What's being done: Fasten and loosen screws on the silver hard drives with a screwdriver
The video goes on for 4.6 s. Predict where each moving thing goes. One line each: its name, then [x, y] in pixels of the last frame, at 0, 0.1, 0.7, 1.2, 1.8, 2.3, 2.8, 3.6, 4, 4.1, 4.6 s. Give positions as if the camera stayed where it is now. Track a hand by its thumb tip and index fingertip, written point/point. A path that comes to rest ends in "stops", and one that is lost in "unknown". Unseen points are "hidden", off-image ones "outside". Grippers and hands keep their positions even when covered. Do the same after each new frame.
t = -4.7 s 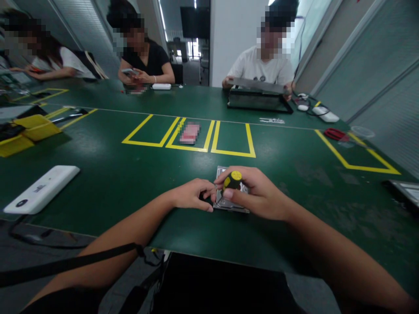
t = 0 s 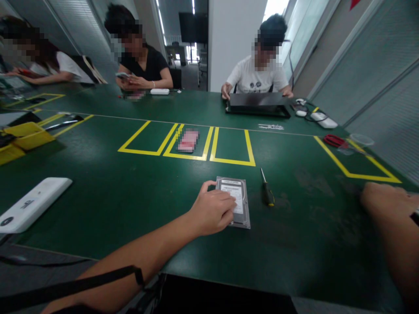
tiny metal screw: hidden hidden hidden [248, 186] [247, 199] [250, 198] [250, 198] hidden hidden hidden hidden
left hand: [232, 209]/[236, 207] [232, 209]/[236, 207] [233, 212]/[237, 209] [234, 217]/[238, 209] [239, 212]/[239, 203] [250, 202]/[254, 193] [250, 200]/[251, 196] [244, 190]/[247, 190] [241, 193]/[244, 193] [242, 195]/[245, 194] [255, 225]/[253, 222]
right hand: [371, 192]/[367, 196] [371, 193]/[369, 197] [333, 164]/[333, 166] [252, 187]/[249, 189] [249, 198]/[247, 199] [252, 196]/[249, 197] [253, 196]/[249, 199] [262, 190]/[262, 187] [264, 195]/[269, 190] [264, 196]/[268, 190] [265, 198]/[266, 189]

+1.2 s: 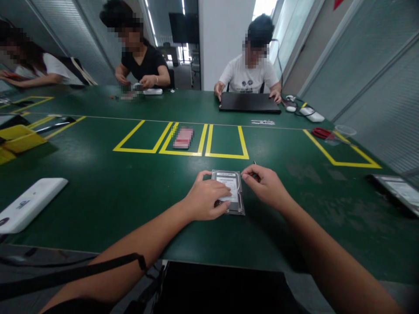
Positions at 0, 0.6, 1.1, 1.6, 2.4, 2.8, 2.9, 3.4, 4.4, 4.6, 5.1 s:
tiny metal screw: [242, 175] [240, 187] [244, 186] [244, 186] hidden hidden hidden hidden hidden hidden hidden
left hand: [229, 204]/[232, 197] [234, 199]/[234, 191] [243, 189]/[247, 181] [243, 187]/[244, 185] [237, 178]/[240, 178] [234, 181]/[237, 180] [235, 181]/[238, 181] [248, 209]/[247, 207] [246, 215]/[244, 214] stops
right hand: [244, 176]/[243, 178] [243, 186]/[241, 188] [245, 184]/[243, 186] [245, 183]/[243, 187] [255, 179]/[255, 177] [257, 184]/[262, 179] [257, 185]/[261, 179] stops

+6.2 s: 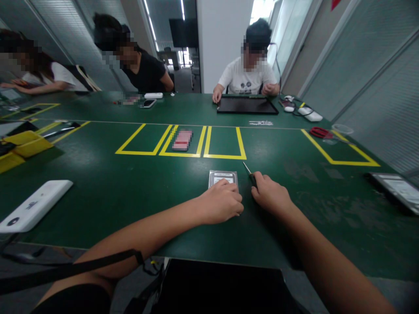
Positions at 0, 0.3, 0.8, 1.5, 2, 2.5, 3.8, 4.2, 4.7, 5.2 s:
black and yellow screwdriver: [252, 178] [252, 178] [252, 178] [258, 175] [273, 162] [275, 177] stops
left hand: [239, 213]/[237, 213] [238, 213]/[237, 213] [238, 214]/[239, 213] [233, 214]/[239, 213] [231, 215]/[235, 214] [232, 215]/[234, 215] [245, 209]/[247, 210] stops
right hand: [254, 186]/[254, 179] [254, 186]/[255, 179] [254, 186]/[255, 178] [259, 180]/[260, 176] [283, 161]/[280, 157] [288, 166]/[279, 167] stops

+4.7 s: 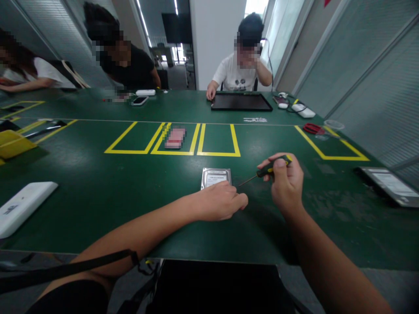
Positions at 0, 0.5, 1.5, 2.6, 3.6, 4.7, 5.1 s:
black and yellow screwdriver: [266, 171] [265, 171] [265, 171] [265, 171] [263, 177] [251, 185] [252, 185]
left hand: [236, 206]/[240, 206] [235, 206]/[238, 206] [236, 206]/[240, 205] [233, 211]/[240, 209] [226, 213]/[225, 211] [226, 205]/[224, 201] [226, 205]/[223, 201]
right hand: [278, 158]/[271, 160] [277, 159]/[270, 160] [276, 160]/[270, 161] [276, 159]/[270, 160] [270, 166]/[263, 165] [249, 182]/[248, 176] [250, 182]/[249, 176]

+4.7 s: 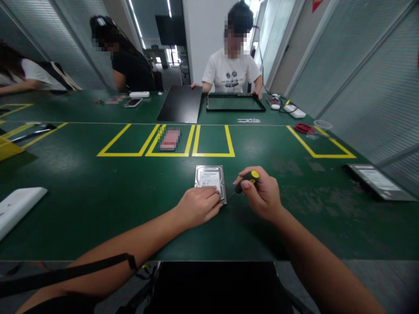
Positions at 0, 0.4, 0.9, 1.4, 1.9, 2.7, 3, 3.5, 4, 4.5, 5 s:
right hand: [241, 182]/[241, 176] [242, 182]/[242, 176] [240, 184]/[239, 177] [237, 185]/[242, 165] [241, 183]/[247, 174] [244, 181]/[239, 170] [236, 182]/[237, 173] stops

